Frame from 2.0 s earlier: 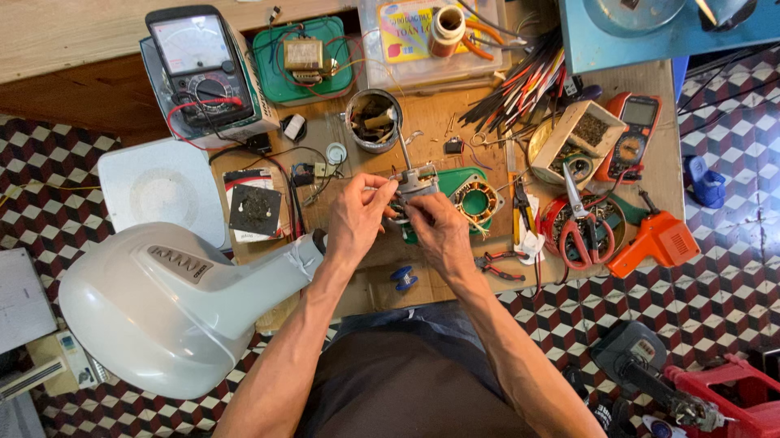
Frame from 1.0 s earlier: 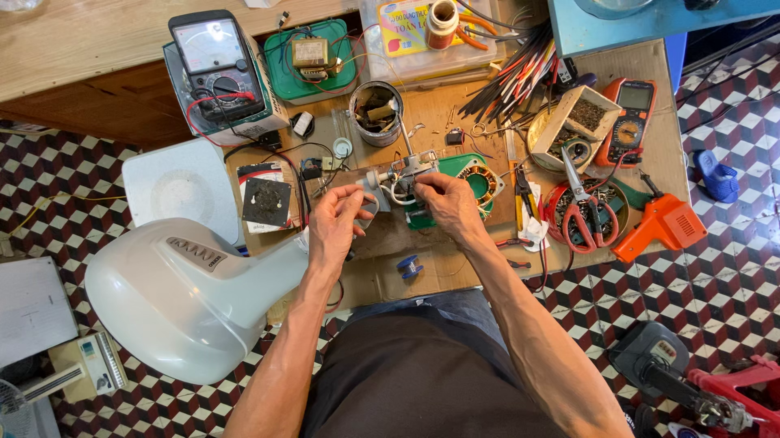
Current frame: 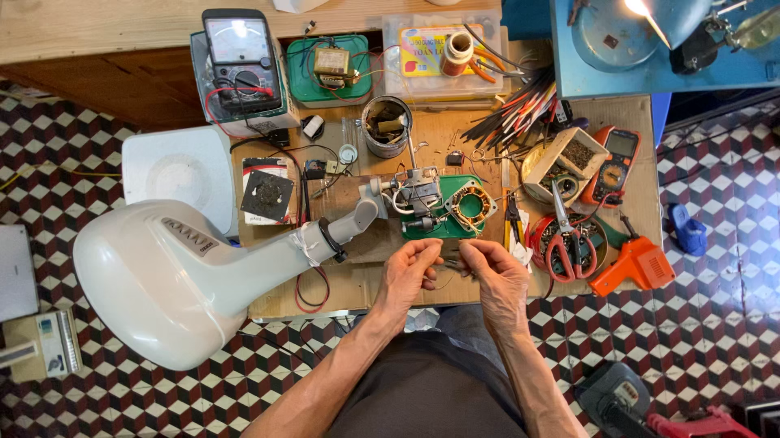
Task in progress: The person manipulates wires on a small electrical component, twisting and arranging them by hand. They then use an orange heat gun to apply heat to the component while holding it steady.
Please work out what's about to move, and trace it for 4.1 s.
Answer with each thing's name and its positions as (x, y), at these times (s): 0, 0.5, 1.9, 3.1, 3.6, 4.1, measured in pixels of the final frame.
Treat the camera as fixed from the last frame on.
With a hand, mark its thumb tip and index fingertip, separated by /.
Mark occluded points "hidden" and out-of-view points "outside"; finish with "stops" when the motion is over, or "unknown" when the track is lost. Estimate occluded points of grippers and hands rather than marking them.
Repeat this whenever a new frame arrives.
thin tying string: (451, 247) (445, 213) (406, 203) (405, 204) (406, 198) (414, 194)
left hand: (434, 251)/(438, 249) (395, 213)/(389, 207) (400, 207)/(400, 198) (396, 202)/(399, 202) (403, 205)/(391, 197) (411, 198)/(408, 196)
right hand: (469, 252)/(462, 246) (508, 220)/(499, 220) (419, 213)/(416, 210) (416, 209)/(412, 212) (415, 198)/(418, 200) (422, 196)/(417, 200)

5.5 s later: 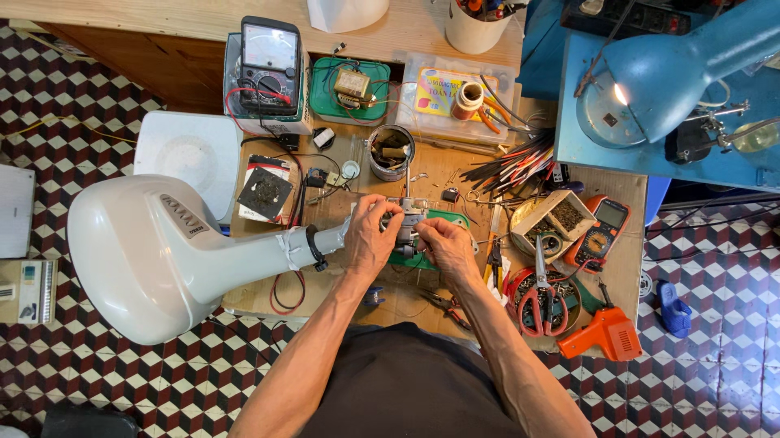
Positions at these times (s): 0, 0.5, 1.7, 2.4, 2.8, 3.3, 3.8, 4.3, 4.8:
thin tying string: (411, 223) (413, 224) (390, 254) (377, 202) (378, 202) (380, 196) stops
white-sleeved motor wire bundle: (389, 219) (393, 218) (378, 222) (372, 208) (371, 205) (373, 201) (376, 196) stops
left hand: (402, 216)/(397, 211) (403, 217)/(399, 213) (391, 278)/(396, 261) (357, 207)/(364, 201) (357, 212)/(362, 211) (360, 205)/(360, 206) (369, 198)/(372, 186) (378, 192)/(375, 185) (376, 187)/(376, 188)
right hand: (420, 225)/(417, 229) (422, 229)/(419, 233) (397, 246)/(391, 248) (391, 203)/(392, 205) (395, 195)/(391, 202) (393, 196)/(391, 194) (392, 193)/(388, 194) (386, 198)/(389, 194) (382, 203)/(386, 207)

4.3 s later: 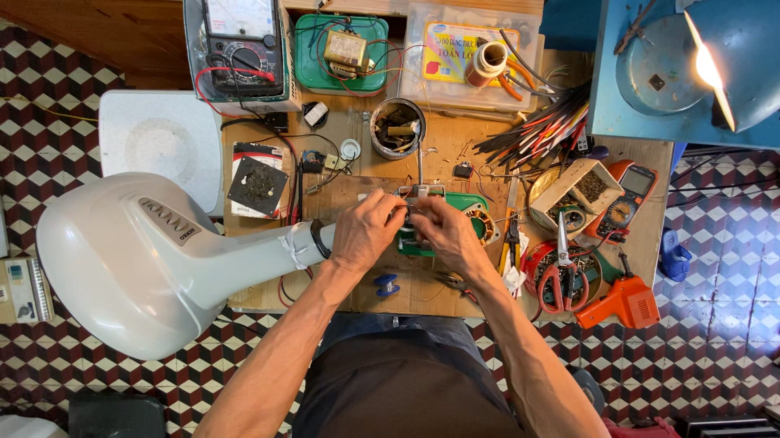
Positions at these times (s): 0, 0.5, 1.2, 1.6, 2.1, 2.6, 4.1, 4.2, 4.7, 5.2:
right hand: (414, 218)/(414, 209) (407, 218)/(410, 219) (417, 192)/(416, 200) (415, 188)/(412, 187) (416, 192)/(418, 207) stops

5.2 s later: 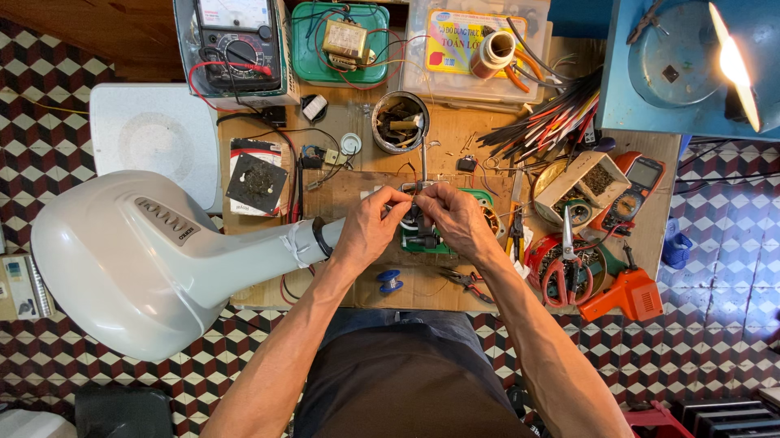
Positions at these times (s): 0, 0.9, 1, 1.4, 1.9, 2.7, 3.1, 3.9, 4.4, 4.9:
right hand: (422, 198)/(421, 206) (430, 215)/(420, 200) (430, 212)/(422, 200) (436, 219)/(417, 199) (429, 207)/(429, 206) (435, 215)/(419, 201) (424, 198)/(425, 206) (431, 209)/(427, 197) (439, 220)/(415, 200) (436, 210)/(434, 202)

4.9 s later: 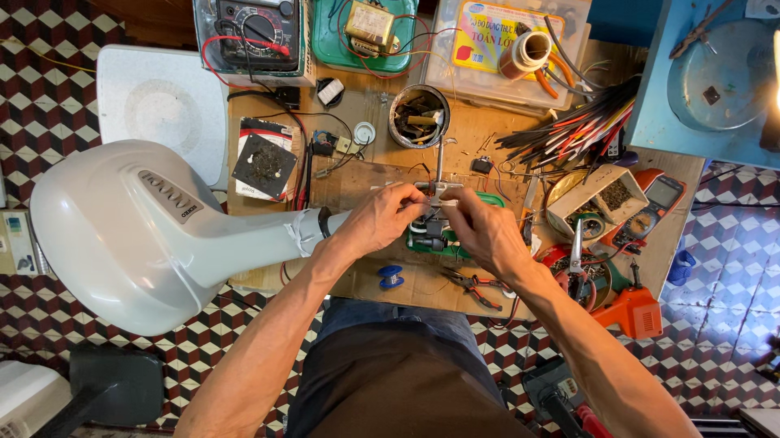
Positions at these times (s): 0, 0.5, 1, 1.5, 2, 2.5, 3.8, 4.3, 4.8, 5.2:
thin tying string: (436, 202) (427, 200) (443, 219) (442, 212) (433, 206) (439, 211) (440, 209) (439, 205) (451, 208) (458, 216)
left hand: (422, 207)/(420, 203) (422, 209)/(418, 204) (423, 207)/(418, 203) (425, 213)/(422, 206) (422, 212)/(422, 205) (431, 224)/(416, 208) (430, 219)/(425, 193) stops
right hand: (450, 210)/(449, 202) (440, 213)/(439, 204) (475, 222)/(466, 218) (457, 214)/(449, 218) (438, 209)/(436, 211) (443, 208)/(439, 215) (448, 209)/(442, 224) (444, 218)/(454, 215) (470, 199)/(470, 219) (485, 217)/(478, 213)

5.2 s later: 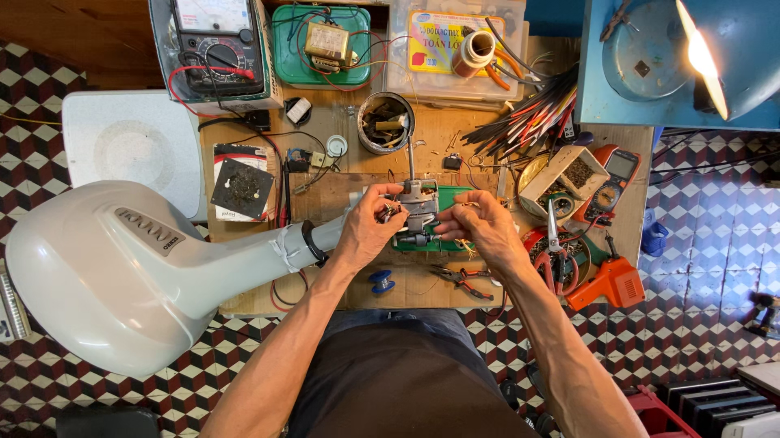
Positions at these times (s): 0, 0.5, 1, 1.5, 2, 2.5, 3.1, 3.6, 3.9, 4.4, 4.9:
thin tying string: (435, 209) (424, 203) (420, 201) (418, 201) (415, 203) (413, 204) (413, 211) (416, 211) (413, 209) (412, 204) hidden
left hand: (406, 214)/(399, 192) (405, 214)/(399, 192) (406, 216)/(400, 193) (405, 217)/(401, 194) (405, 216)/(401, 193) (400, 215)/(397, 194) (405, 217)/(402, 192) (409, 220)/(406, 190) (408, 219)/(406, 189) (401, 213)/(397, 178) (393, 208)/(381, 173)
right hand: (460, 206)/(454, 203) (446, 201)/(436, 204) (438, 194)/(430, 203) (437, 192)/(430, 205) (431, 198)/(422, 204) (416, 207)/(430, 187) (417, 219)/(421, 206) (424, 206)/(421, 209) (424, 205)/(419, 209) (426, 203)/(431, 201) (426, 198)/(434, 200)

